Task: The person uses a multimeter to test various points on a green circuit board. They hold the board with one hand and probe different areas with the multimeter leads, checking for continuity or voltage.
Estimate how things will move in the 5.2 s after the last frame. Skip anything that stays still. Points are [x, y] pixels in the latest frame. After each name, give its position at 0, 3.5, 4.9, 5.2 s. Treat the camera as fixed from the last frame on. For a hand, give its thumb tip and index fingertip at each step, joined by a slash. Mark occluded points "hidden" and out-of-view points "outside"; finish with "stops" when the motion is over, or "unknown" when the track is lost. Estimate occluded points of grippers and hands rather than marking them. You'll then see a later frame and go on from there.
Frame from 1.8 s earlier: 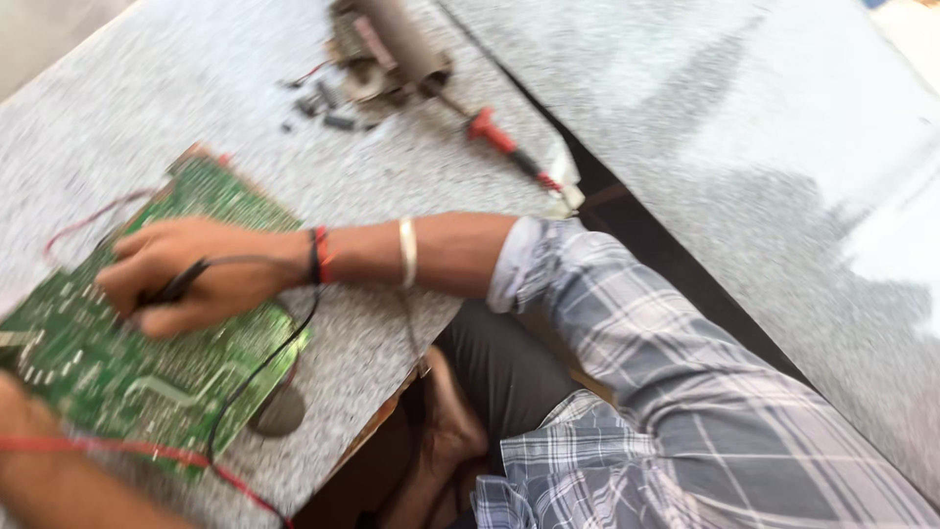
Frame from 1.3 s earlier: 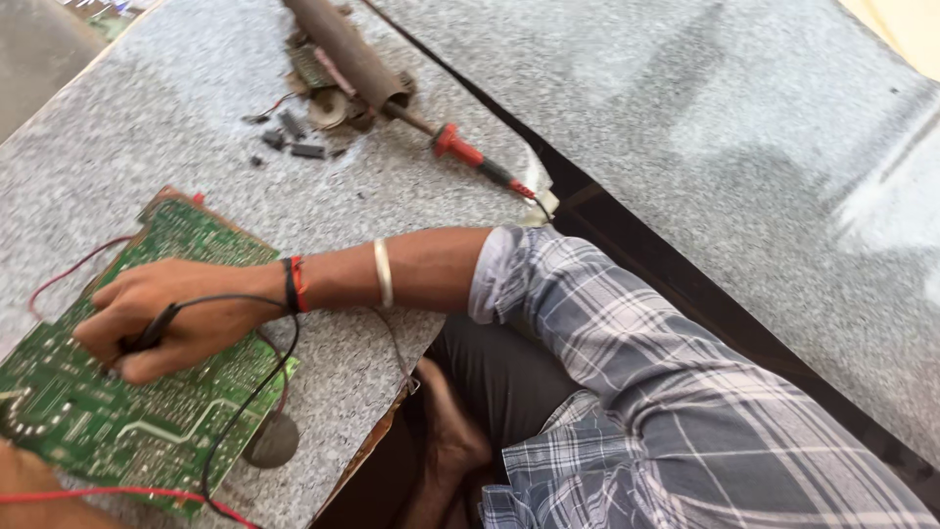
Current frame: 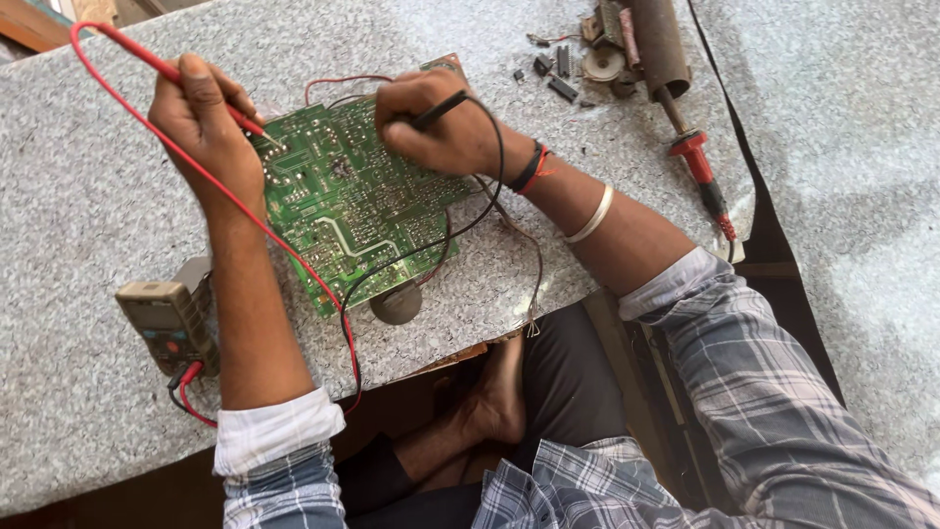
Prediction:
red multimeter probe: [206, 93] [267, 117] [235, 105] [238, 104]
black multimeter probe: [435, 113] [439, 73] [485, 45] [485, 43]
left hand: [187, 61]/[231, 102] [235, 80]/[258, 105] [204, 57]/[238, 84] [205, 56]/[240, 84]
right hand: [397, 135]/[395, 133] [433, 57]/[424, 76] [438, 62]/[430, 85] [441, 64]/[434, 86]

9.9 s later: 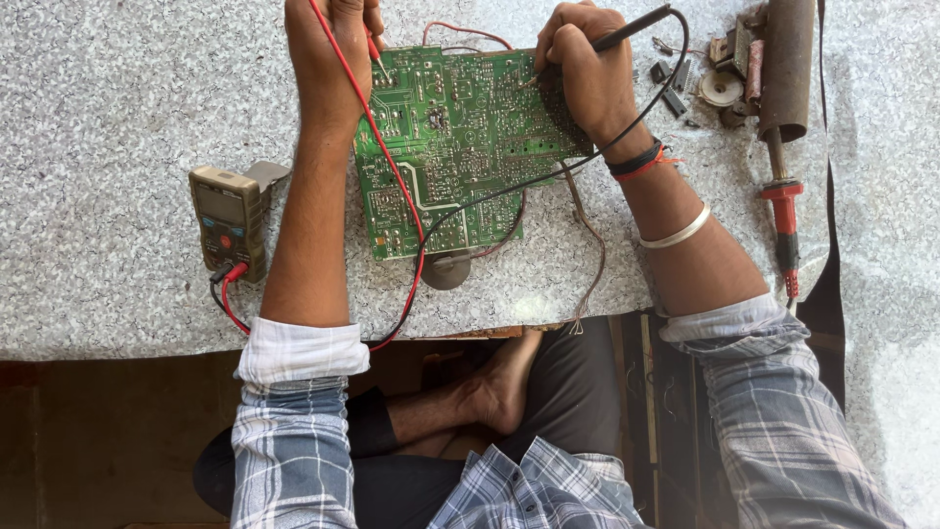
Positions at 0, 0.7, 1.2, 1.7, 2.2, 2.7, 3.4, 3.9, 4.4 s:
black multimeter probe: [609, 40] [608, 39] [604, 37] [587, 36] [587, 34] [577, 36] [589, 33] [584, 35] [579, 39]
left hand: outside/[371, 13] outside/[371, 10] outside/[373, 16] outside/[373, 15] outside/[374, 28] [363, 11]/[379, 48] outside/[375, 26] outside/[367, 13] outside/[354, 13]
right hand: [563, 40]/[545, 60] [561, 33]/[541, 53] [553, 3]/[535, 51] [531, 16]/[546, 42] [542, 11]/[544, 35] outside/[555, 31] [552, 5]/[541, 40] [547, 5]/[537, 44] [543, 4]/[534, 46]

